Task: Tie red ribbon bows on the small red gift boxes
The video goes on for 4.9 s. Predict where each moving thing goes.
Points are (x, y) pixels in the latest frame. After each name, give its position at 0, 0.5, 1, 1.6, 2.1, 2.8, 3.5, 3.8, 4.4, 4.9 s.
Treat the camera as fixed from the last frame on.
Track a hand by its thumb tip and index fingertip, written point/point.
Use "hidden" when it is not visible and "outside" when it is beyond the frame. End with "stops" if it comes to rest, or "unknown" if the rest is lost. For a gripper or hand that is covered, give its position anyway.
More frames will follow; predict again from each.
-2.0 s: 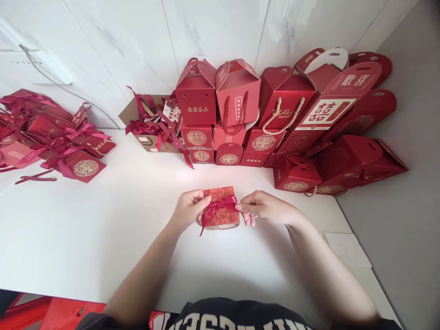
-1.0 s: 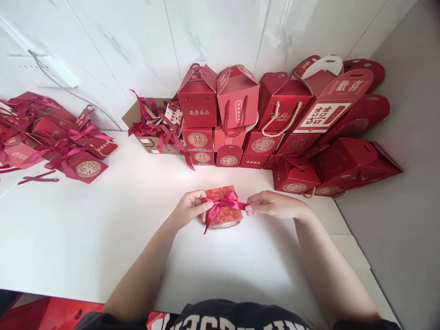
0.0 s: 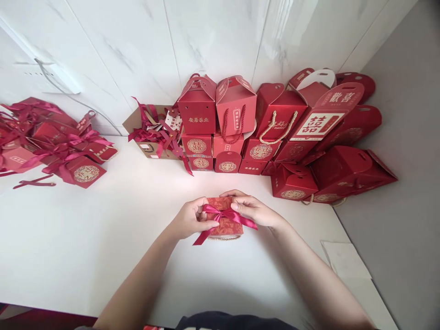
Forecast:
orange-red patterned gift box: (224, 218) (224, 218) (221, 219) (221, 217) (221, 220) (223, 223) (226, 222) (227, 225) (226, 225) (228, 228)
red satin ribbon bow: (224, 214) (224, 213) (221, 214) (221, 213) (221, 217) (222, 218) (225, 218) (226, 219) stops
left hand: (219, 224)/(215, 214) (214, 209)/(199, 218) (207, 201)/(201, 214) (208, 208)/(200, 220) (208, 205)/(198, 216) (216, 208)/(200, 218) (220, 212)/(203, 220) (223, 225)/(214, 218) (208, 242)/(201, 251) (209, 252)/(196, 254)
right hand: (232, 205)/(226, 213) (234, 203)/(236, 217) (231, 201)/(235, 218) (246, 213)/(247, 231) (248, 231)/(257, 246) (240, 223)/(245, 233) (248, 226)/(254, 240) (258, 225)/(256, 229) (235, 214)/(238, 222) (234, 209)/(239, 220)

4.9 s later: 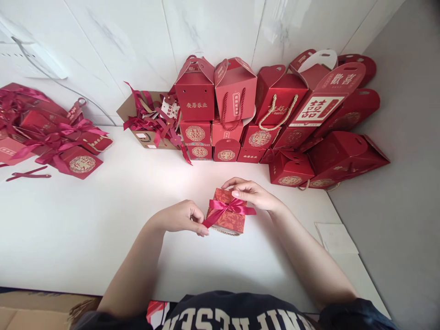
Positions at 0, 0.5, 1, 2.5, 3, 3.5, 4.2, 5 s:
left hand: (210, 234)/(197, 237) (214, 197)/(212, 195) (227, 206)/(227, 206) (216, 212)/(213, 207) (218, 212)/(210, 214) (216, 198)/(206, 208) (215, 204)/(209, 213) (216, 197)/(205, 206)
right hand: (233, 193)/(237, 204) (234, 193)/(238, 204) (233, 194)/(235, 204) (238, 198)/(241, 207) (238, 195)/(241, 209) (237, 196)/(244, 210) (245, 190)/(240, 193) (250, 210)/(256, 223)

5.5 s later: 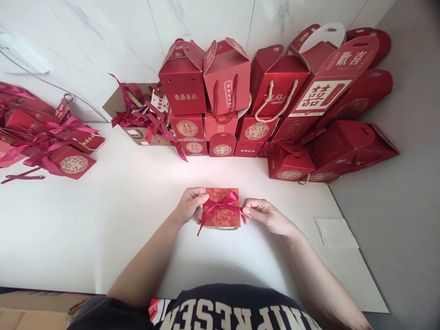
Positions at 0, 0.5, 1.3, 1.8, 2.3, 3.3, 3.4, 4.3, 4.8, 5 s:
left hand: (210, 196)/(200, 206) (211, 197)/(200, 206) (219, 203)/(204, 207) (221, 216)/(215, 204) (218, 218)/(206, 213) (207, 198)/(196, 212) (209, 202)/(195, 212) (208, 202)/(190, 207) (212, 216)/(194, 212) (207, 206)/(195, 213)
right hand: (244, 210)/(247, 222) (256, 193)/(254, 197) (224, 251)/(206, 244) (235, 194)/(227, 190) (230, 198)/(236, 207) (228, 198)/(236, 208) (226, 200)/(235, 207) (232, 201)/(234, 202) (231, 208)/(234, 210) (230, 204)/(241, 211)

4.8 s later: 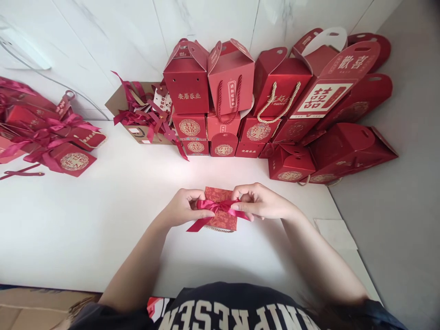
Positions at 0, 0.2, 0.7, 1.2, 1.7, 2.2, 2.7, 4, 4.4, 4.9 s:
left hand: (213, 214)/(196, 210) (209, 204)/(196, 211) (205, 196)/(192, 209) (207, 196)/(199, 209) (209, 198)/(196, 207) (210, 198)/(196, 208) (208, 196)/(202, 192) (203, 214)/(202, 224) (197, 199)/(196, 200) (216, 199)/(215, 199)
right hand: (232, 207)/(235, 209) (231, 202)/(242, 210) (231, 198)/(242, 207) (243, 182)/(240, 186) (247, 205)/(254, 216) (247, 204)/(256, 216) (245, 198)/(239, 193) (230, 189)/(226, 196) (240, 180)/(232, 182) (248, 216)/(243, 217)

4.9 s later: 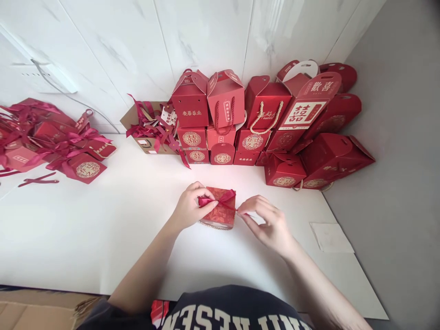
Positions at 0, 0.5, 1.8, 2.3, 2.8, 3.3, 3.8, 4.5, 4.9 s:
orange-red patterned gift box: (220, 208) (221, 206) (222, 203) (218, 206) (217, 206) (217, 207) (217, 206) (182, 191) (126, 182)
red satin ribbon bow: (219, 202) (220, 203) (221, 200) (218, 200) (216, 201) (215, 202) (216, 202) (178, 182) (108, 174)
left hand: (215, 201)/(214, 202) (216, 202)/(215, 203) (208, 198)/(201, 206) (217, 199)/(198, 205) (215, 196)/(202, 206) (218, 207)/(204, 206) (212, 213)/(204, 201) (180, 208)/(180, 180) unknown
right hand: (243, 215)/(239, 215) (234, 233)/(220, 234) (199, 229)/(199, 221) (220, 231)/(218, 240) (230, 226)/(232, 221) (244, 211)/(242, 213) (243, 209)/(243, 210) (242, 213)/(240, 216) (241, 215)/(239, 218)

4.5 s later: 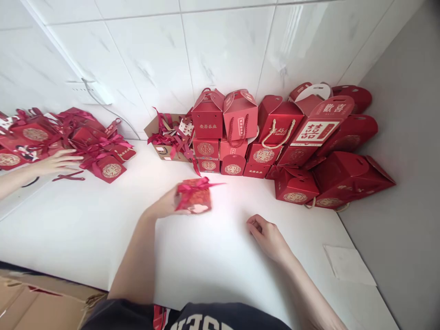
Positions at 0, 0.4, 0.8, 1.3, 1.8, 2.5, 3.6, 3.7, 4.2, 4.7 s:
orange-red patterned gift box: (195, 196) (144, 183) (99, 171) stops
red satin ribbon bow: (194, 188) (130, 174) (80, 163) stops
red gift box with red cord handle: (351, 175) (351, 175) (351, 175) (351, 175) (350, 170) (266, 178) (227, 201) stops
loose red satin ribbon: hidden hidden hidden hidden hidden hidden (150, 128) (147, 124) (170, 161) (227, 192)
right hand: (251, 225)/(249, 228) (249, 227)/(247, 229) (249, 228)/(247, 232) (249, 225)/(246, 227) (344, 169)/(389, 164) (262, 192)/(283, 161) (268, 206)/(265, 196) (270, 205)/(267, 196) (261, 203)/(255, 202) (241, 193)/(233, 172)

